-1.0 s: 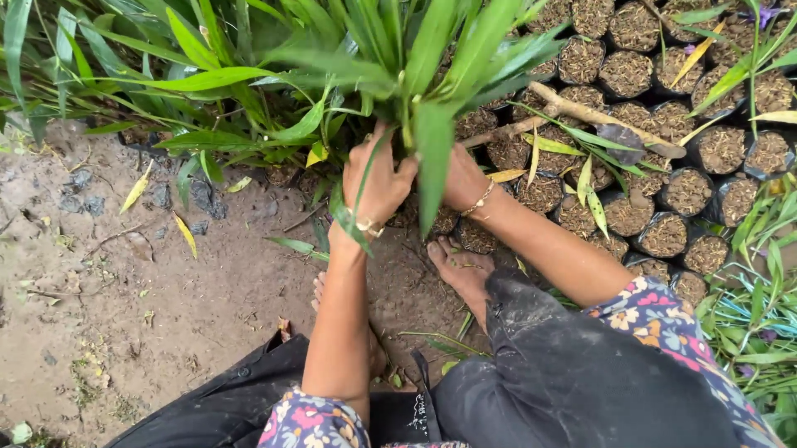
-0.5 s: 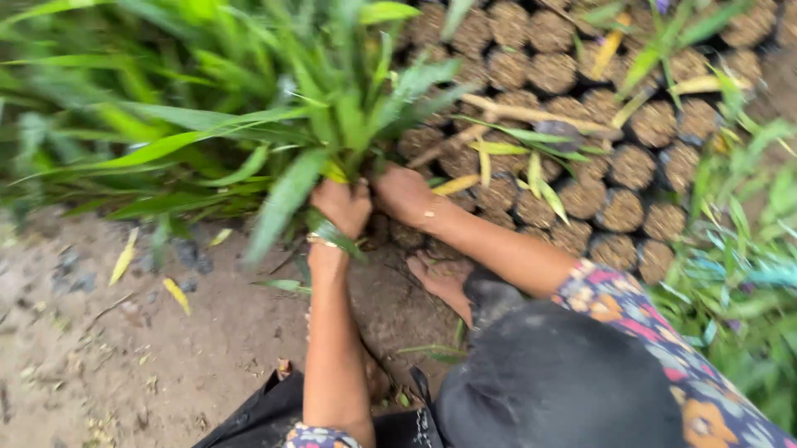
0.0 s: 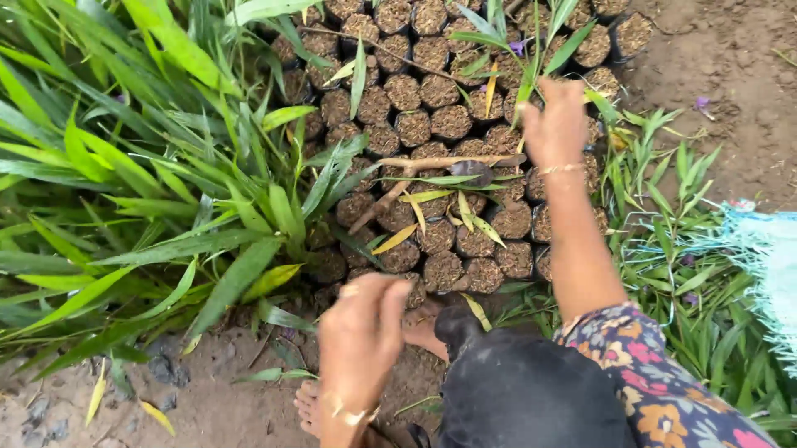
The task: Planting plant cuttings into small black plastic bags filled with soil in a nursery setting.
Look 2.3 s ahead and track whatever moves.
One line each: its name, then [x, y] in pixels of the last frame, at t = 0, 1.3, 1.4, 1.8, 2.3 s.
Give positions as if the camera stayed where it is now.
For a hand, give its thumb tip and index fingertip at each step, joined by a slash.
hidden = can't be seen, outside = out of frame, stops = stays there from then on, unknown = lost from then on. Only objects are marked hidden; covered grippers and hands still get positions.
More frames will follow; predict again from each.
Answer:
bunch of slender narrow-leaved cuttings: [539, 56] [479, 149] [467, 145] [448, 145] [341, 183]
left hand: [395, 288]/[389, 282] [431, 242]/[441, 237] [435, 247]/[442, 241] [418, 254]/[419, 245] [315, 268]/[295, 256]
right hand: [517, 112]/[521, 97] [462, 205]/[460, 195] [448, 214]/[447, 204] [417, 220]/[419, 218] [332, 281]/[342, 284]

